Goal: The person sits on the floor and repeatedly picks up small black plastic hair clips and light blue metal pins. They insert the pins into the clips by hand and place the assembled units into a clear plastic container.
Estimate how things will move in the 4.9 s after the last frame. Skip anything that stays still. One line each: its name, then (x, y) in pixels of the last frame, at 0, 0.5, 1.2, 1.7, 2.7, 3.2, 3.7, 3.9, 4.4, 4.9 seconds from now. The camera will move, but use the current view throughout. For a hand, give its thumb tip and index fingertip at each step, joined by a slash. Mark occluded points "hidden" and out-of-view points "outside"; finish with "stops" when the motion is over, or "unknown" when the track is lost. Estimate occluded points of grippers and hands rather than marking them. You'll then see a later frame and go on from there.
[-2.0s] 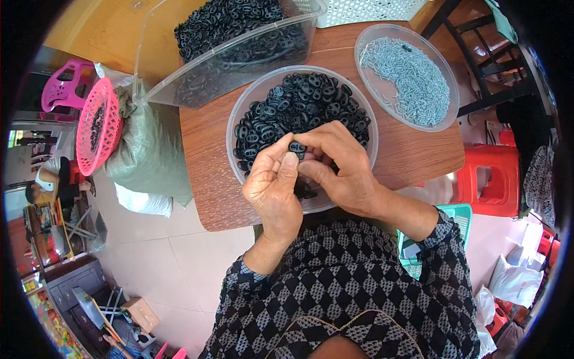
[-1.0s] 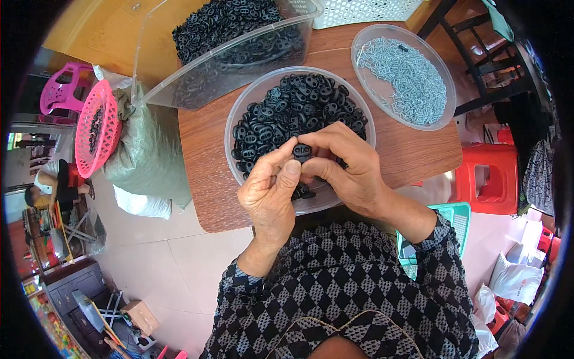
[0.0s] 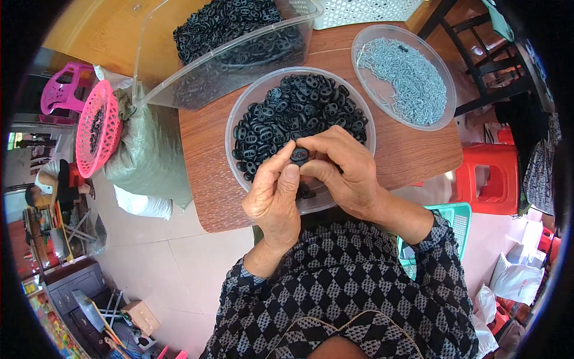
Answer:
black plastic clip: (300, 155) (301, 161) (301, 156) (309, 146) hidden hidden hidden hidden hidden hidden
black plastic clip: hidden hidden hidden hidden hidden (319, 168) (321, 153) (319, 153) (313, 162) (318, 165)
left hand: (297, 168)/(291, 147) (295, 168)/(293, 152) (294, 165)/(295, 148) (298, 153)/(298, 136) (305, 171)/(311, 166) (315, 173)/(321, 149) (321, 161)/(321, 151) (313, 154)/(314, 146) (310, 159)/(314, 158) (315, 162)/(319, 160)
right hand: (308, 167)/(308, 147) (306, 169)/(307, 151) (310, 168)/(310, 148) (317, 151)/(318, 143) (386, 52)/(383, 46) (332, 172)/(331, 166) (335, 153)/(336, 158) (332, 160)/(334, 159) (391, 86)/(388, 84) (380, 86)/(377, 81)

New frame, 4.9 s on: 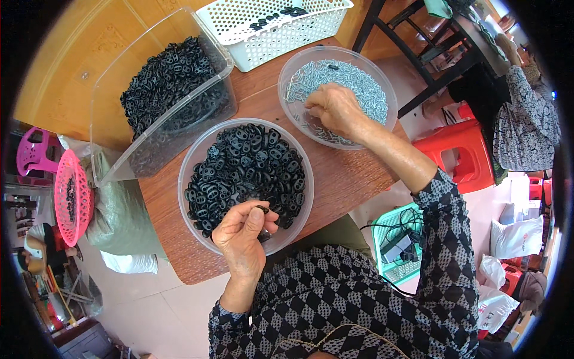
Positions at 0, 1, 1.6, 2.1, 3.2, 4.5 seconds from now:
right hand: (315, 111)/(311, 107) (302, 137)/(302, 133) (269, 205)/(265, 200) stops

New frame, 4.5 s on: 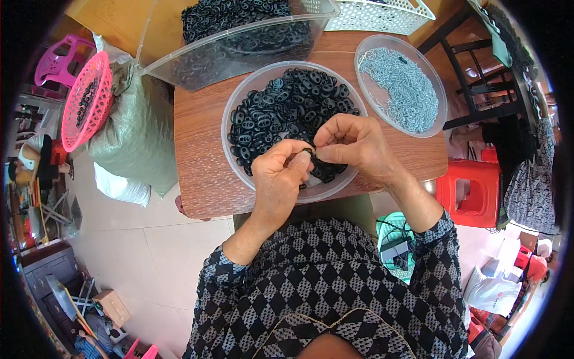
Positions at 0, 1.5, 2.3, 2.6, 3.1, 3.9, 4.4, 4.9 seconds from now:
black plastic clip: (309, 152) (310, 146) (293, 138) (293, 138) (292, 138) (289, 137) stops
small light blue metal pin: (314, 149) (315, 144) (299, 139) (298, 138) (297, 136) hidden hidden (291, 139)
left hand: (308, 153)/(312, 150) (308, 150)/(309, 147) (291, 139)/(297, 138) (292, 140)/(296, 138) (289, 139)/(293, 133) (287, 138)/(292, 136) (288, 141)/(292, 141) (283, 138)/(286, 140)
right hand: (322, 153)/(320, 144) (321, 150)/(318, 138) (309, 143)/(307, 137) (308, 141)/(306, 138) (305, 141)/(301, 135) (303, 141)/(302, 138) (303, 143)/(303, 146) (300, 141)/(301, 142)

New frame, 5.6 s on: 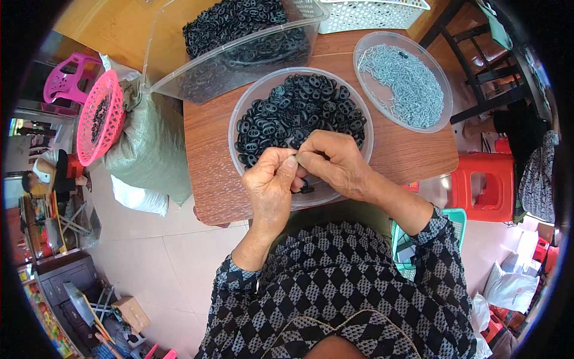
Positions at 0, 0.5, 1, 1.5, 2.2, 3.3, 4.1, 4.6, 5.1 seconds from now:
black plastic clip: (294, 157) (289, 149) (290, 148) (291, 150) (271, 146) (285, 143) (291, 144) stops
left hand: (293, 156)/(300, 157) (284, 147)/(290, 146) (286, 149)/(293, 147) (289, 150)/(295, 150) (263, 143)/(268, 141) (275, 140)/(277, 133) (282, 144)/(284, 136) (286, 148)/(286, 140) (286, 148)/(285, 142)
right hand: (304, 157)/(309, 162) (305, 149)/(305, 151) (304, 149)/(306, 154) (302, 152)/(306, 156) (308, 140)/(307, 135) (310, 139)/(301, 128) (307, 137)/(299, 133) stops

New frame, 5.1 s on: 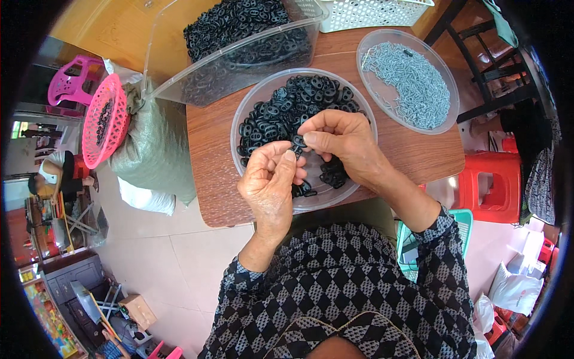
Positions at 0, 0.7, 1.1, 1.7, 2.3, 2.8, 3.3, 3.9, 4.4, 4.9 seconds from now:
left hand: (290, 152)/(288, 145) (291, 152)/(285, 141) (291, 150)/(283, 135) (294, 149)/(293, 133) (295, 152)/(294, 134) (293, 151)/(292, 136) (293, 153)/(292, 137) (300, 159)/(295, 135) (297, 160)/(292, 139) (297, 161)/(291, 144)
right hand: (308, 137)/(304, 135) (307, 139)/(305, 138) (304, 141)/(301, 140) (306, 142)/(303, 141) (307, 147)/(304, 142) (309, 159)/(305, 140) (310, 159)/(305, 142) (314, 161)/(310, 143) (313, 162)/(308, 143) (306, 163)/(305, 143)

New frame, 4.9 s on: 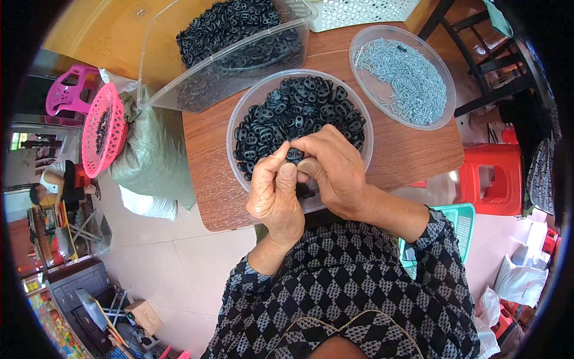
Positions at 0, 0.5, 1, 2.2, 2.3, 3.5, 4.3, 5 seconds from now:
left hand: (293, 164)/(287, 147) (285, 162)/(278, 144) (291, 168)/(282, 148) (285, 168)/(279, 152) (283, 165)/(279, 149) (300, 161)/(301, 158) (303, 169)/(309, 161) (309, 171)/(313, 166)
right hand: (302, 165)/(300, 146) (296, 170)/(295, 145) (300, 174)/(302, 152) (298, 175)/(298, 156) (297, 174)/(298, 156) (386, 60)/(384, 51) (378, 99)/(380, 99) (384, 99)/(385, 95)

